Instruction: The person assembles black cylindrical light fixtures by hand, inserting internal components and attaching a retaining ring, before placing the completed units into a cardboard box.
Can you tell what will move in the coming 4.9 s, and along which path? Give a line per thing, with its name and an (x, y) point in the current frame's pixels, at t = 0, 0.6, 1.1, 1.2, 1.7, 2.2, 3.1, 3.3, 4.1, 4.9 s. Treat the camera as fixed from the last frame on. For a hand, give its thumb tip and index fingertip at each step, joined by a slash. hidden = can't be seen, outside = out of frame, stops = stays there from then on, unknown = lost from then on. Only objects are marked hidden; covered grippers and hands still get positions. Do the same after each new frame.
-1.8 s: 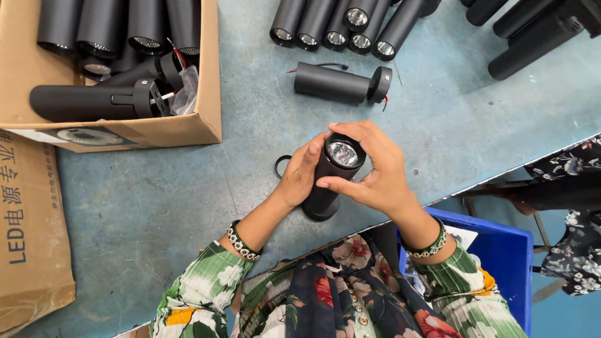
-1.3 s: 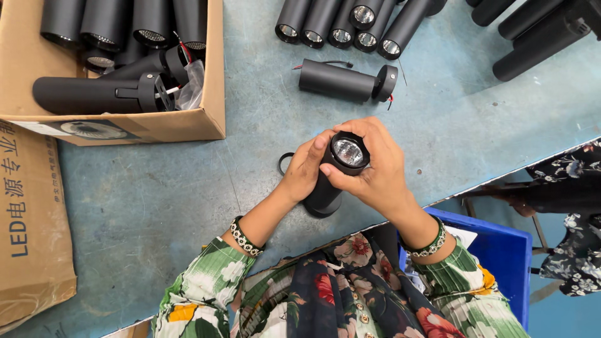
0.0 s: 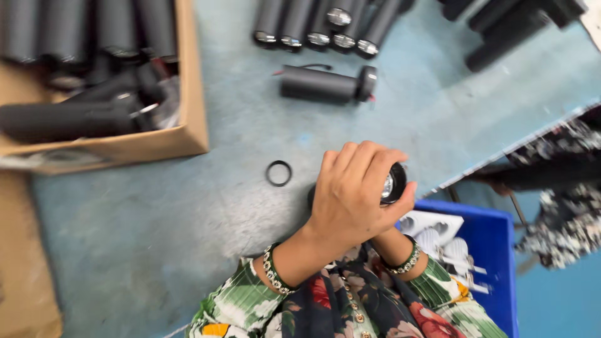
black cylindrical light fixture: (380, 186) (379, 199) (409, 185) (407, 186) (403, 176) (410, 173) (365, 189) (356, 190) (392, 209) (392, 200)
left hand: (410, 186)/(400, 157) (442, 194)/(440, 178) (436, 204)/(428, 158) (434, 209)/(424, 159) (432, 180)/(418, 143) (436, 176)/(415, 145) (386, 204)/(371, 149) (379, 206)/(360, 156) (413, 225)/(403, 174) (389, 183)/(384, 179)
right hand: (363, 198)/(342, 172) (389, 222)/(364, 190) (390, 213)/(366, 177) (392, 208)/(370, 170) (400, 193)/(444, 147) (384, 184)/(423, 149) (356, 199)/(377, 184) (349, 202)/(365, 190) (371, 217)/(402, 210) (379, 225)/(401, 210)

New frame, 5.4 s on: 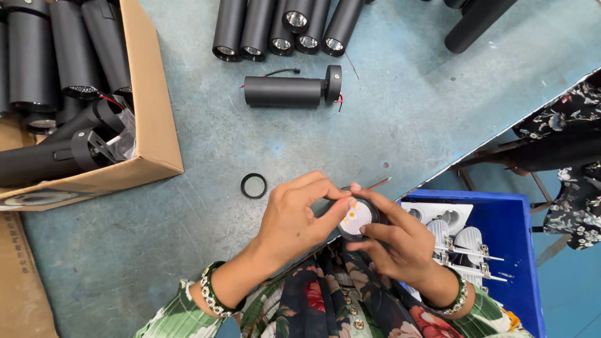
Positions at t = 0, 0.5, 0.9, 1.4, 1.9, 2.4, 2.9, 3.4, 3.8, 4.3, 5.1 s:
black cylindrical light fixture: (352, 217) (351, 217) (356, 208) (381, 90) (375, 25) (385, 30) stops
black cylindrical light fixture: (291, 91) (291, 91) (291, 91) (291, 91) (291, 91) (289, 87) (341, 153) (324, 175) (322, 177) (334, 181) (335, 169)
black retaining ring: (254, 186) (254, 186) (254, 186) (254, 186) (254, 186) (251, 179) (262, 177) (259, 174) (273, 190) (305, 188) (306, 170)
left hand: (350, 200)/(343, 196) (341, 206)/(342, 196) (348, 193)/(346, 190) (253, 154)/(264, 152) (254, 159)/(251, 154) (261, 193)/(253, 163) (274, 186)/(264, 160) (259, 175)/(266, 154) (273, 197)/(277, 162) (306, 202)/(310, 167) (307, 189)/(311, 155)
right hand: (347, 241)/(368, 224) (346, 248)/(370, 220) (346, 239)/(374, 202) (376, 116)/(382, 69) (384, 48)/(360, 22) (279, 112)/(278, 73) (325, 181)/(340, 136) (309, 196)/(321, 156) (295, 198)/(314, 158) (318, 207)/(347, 175) (322, 190)/(335, 161)

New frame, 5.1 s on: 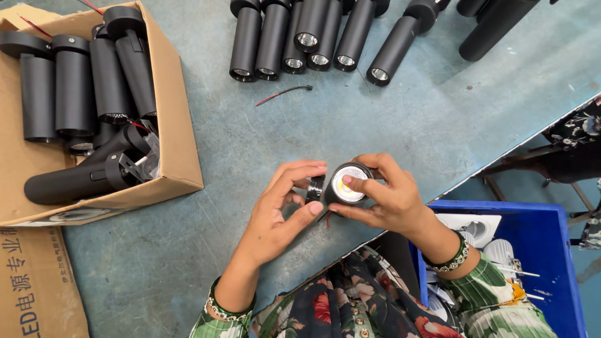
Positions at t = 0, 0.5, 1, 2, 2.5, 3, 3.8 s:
black cylindrical light fixture: (347, 186) (347, 186) (347, 187) (354, 195) (354, 198) (357, 198) (368, 191)
black retaining ring: (316, 190) (313, 190) (355, 186) (357, 191) (357, 195) (360, 203) (374, 182)
left hand: (318, 208)/(322, 174) (301, 202)/(312, 163) (357, 210)/(366, 161) (365, 216)/(366, 173) (362, 219)/(368, 180) (360, 234)/(369, 190) (374, 232)/(352, 179)
right hand: (334, 207)/(346, 178) (339, 208)/(355, 154) (344, 203)/(351, 163) (365, 207)/(349, 165) (369, 209)/(347, 165) (368, 214)/(348, 176) (383, 202)/(363, 163)

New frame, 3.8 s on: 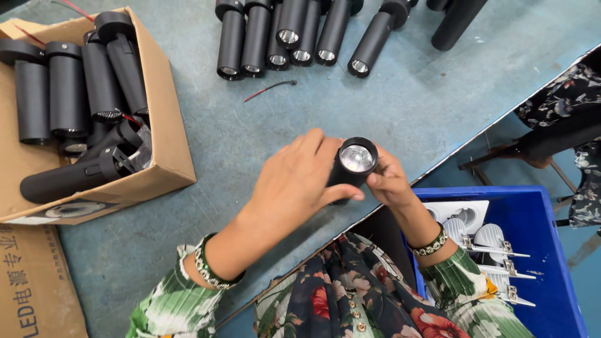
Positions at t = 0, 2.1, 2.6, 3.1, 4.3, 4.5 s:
black cylindrical light fixture: (352, 164) (364, 161) (375, 176) (367, 177) (357, 182) (361, 181)
black retaining ring: (358, 156) (370, 157) (377, 174) (375, 175) (360, 182) (362, 180)
right hand: (368, 175)/(348, 143) (378, 181)/(388, 137) (382, 202)/(389, 155) (377, 203)/(398, 167) (362, 215)/(383, 185) (353, 219)/(380, 185)

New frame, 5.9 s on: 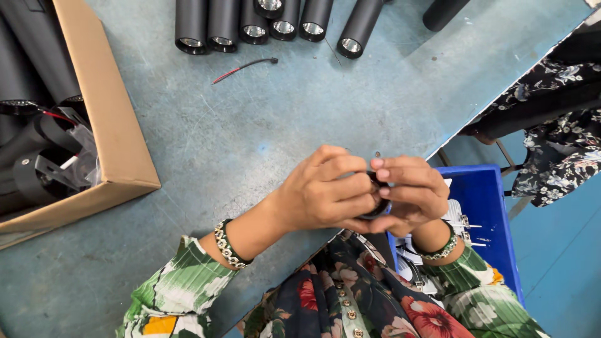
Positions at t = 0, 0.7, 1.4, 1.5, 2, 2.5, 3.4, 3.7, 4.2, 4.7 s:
black cylindrical light fixture: (373, 195) (371, 195) (362, 195) (359, 192) (361, 199) (353, 201) (345, 203) (343, 201) (356, 196) (346, 191)
black retaining ring: (374, 195) (372, 195) (362, 193) (360, 188) (363, 198) (363, 198) hidden hidden (367, 194) (352, 174)
left hand: (384, 217)/(367, 200) (385, 226)/(369, 199) (371, 226)/(367, 195) (371, 221)/(367, 189) (374, 218)/(361, 202) (354, 223)/(346, 184) (358, 199)/(358, 189) (353, 197)/(355, 189) (349, 180)/(352, 174) (339, 150)/(342, 158)
right hand: (370, 228)/(389, 187) (380, 227)/(384, 192) (380, 206)/(350, 167) (384, 199)/(347, 161) (376, 224)/(375, 180) (340, 238)/(370, 203) (347, 216)/(361, 216) (346, 218)/(362, 219) (339, 209)/(362, 200) (336, 201)/(368, 167)

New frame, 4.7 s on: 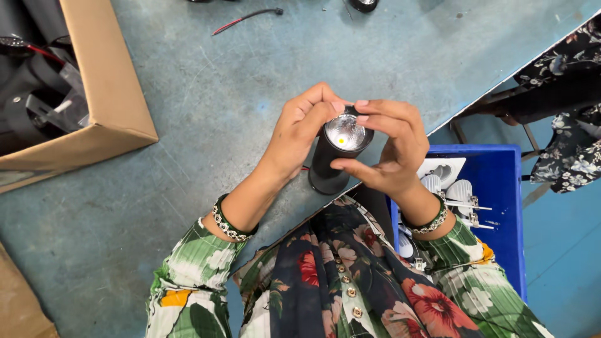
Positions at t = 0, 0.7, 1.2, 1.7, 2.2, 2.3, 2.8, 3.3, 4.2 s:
black cylindrical light fixture: (339, 150) (316, 191) (310, 162) (324, 173) (322, 170) (321, 169) (327, 161) (318, 171) (287, 174)
black retaining ring: (347, 132) (321, 186) (313, 159) (328, 172) (330, 171) (328, 173) (334, 162) (321, 171) (283, 175)
left hand: (336, 106)/(339, 116) (348, 160)/(347, 169) (337, 201)/(326, 127) (342, 203)/(330, 165) (330, 203)/(331, 198) (329, 204)/(333, 200) (344, 196)/(339, 187) (333, 186)/(329, 144) (290, 172)/(289, 155)
right hand: (328, 160)/(364, 123) (328, 209)/(329, 137) (289, 175)/(318, 131) (363, 196)/(378, 166) (335, 198)/(348, 191) (336, 199)/(349, 194) (348, 190)/(361, 158) (305, 191)/(344, 147) (278, 195)/(286, 199)

